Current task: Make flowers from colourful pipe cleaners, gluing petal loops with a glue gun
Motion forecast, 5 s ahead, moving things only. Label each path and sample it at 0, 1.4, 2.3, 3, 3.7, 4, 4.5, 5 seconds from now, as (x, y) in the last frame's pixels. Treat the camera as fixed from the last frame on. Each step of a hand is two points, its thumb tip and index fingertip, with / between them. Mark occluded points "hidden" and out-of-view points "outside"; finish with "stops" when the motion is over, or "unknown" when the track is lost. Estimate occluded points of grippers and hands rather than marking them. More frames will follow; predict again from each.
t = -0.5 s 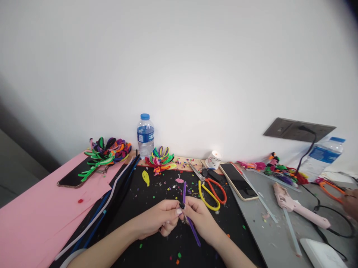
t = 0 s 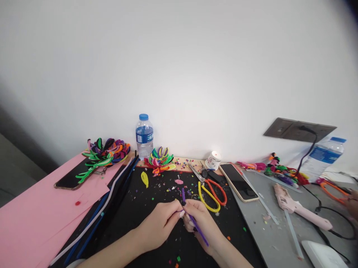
purple pipe cleaner bundle: (189, 214) (184, 206) (168, 188) (171, 188) (173, 191) (172, 189) (175, 194) (174, 198)
thin gold wire loop: hidden hidden (197, 201) (195, 199) (193, 201) (189, 196) hidden hidden
left hand: (183, 211)/(178, 223) (183, 213)/(178, 225) (171, 188)/(174, 191) (171, 188)/(176, 188) (173, 192)/(173, 193) (172, 192)/(174, 191) (176, 197)/(178, 196) (177, 198)/(177, 196)
right hand: (182, 201)/(188, 215) (181, 207)/(186, 219) (211, 180)/(208, 178) (189, 202)/(186, 193) (192, 195)/(198, 201) (188, 199)/(194, 201) (179, 211)/(180, 211) (183, 211)/(187, 218)

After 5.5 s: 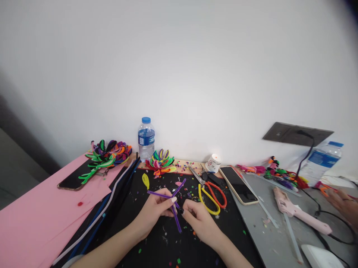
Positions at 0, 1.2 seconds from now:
right hand: (182, 210)/(190, 219) (188, 197)/(195, 208)

